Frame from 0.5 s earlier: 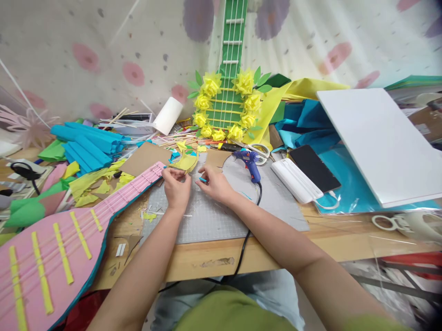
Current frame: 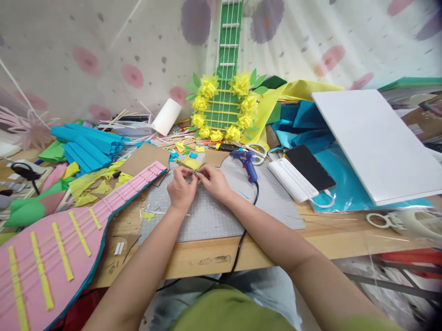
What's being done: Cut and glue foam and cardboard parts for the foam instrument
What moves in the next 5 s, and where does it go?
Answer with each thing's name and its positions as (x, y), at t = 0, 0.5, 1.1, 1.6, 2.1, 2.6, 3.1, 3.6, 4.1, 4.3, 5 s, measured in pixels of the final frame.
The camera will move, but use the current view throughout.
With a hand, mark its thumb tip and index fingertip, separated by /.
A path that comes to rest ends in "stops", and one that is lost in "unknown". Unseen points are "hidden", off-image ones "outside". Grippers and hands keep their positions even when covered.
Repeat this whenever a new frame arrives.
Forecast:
blue hot glue gun: (246, 161) (246, 161) (246, 161) (246, 161) (243, 157) (237, 157) (220, 164) (220, 164) (219, 163) (219, 164) (216, 166)
yellow foam and cardboard headstock with blue-tipped pegs: (190, 165) (196, 165) (202, 166) (195, 161) (187, 159) (189, 161) stops
left hand: (193, 176)/(187, 171) (192, 172)/(179, 160) (201, 167)/(193, 146) (192, 163)/(182, 147) (185, 163)/(171, 155) (185, 166)/(174, 159) (188, 163)/(178, 160) stops
right hand: (198, 175)/(198, 176) (209, 164)/(212, 167) (216, 157)/(218, 159) (224, 148)/(227, 145) (234, 160)/(243, 151) (226, 161)/(228, 165) (212, 169)/(213, 170) (212, 169)/(212, 169) (212, 169)/(212, 169) (211, 169)/(212, 169) (209, 173)/(208, 170)

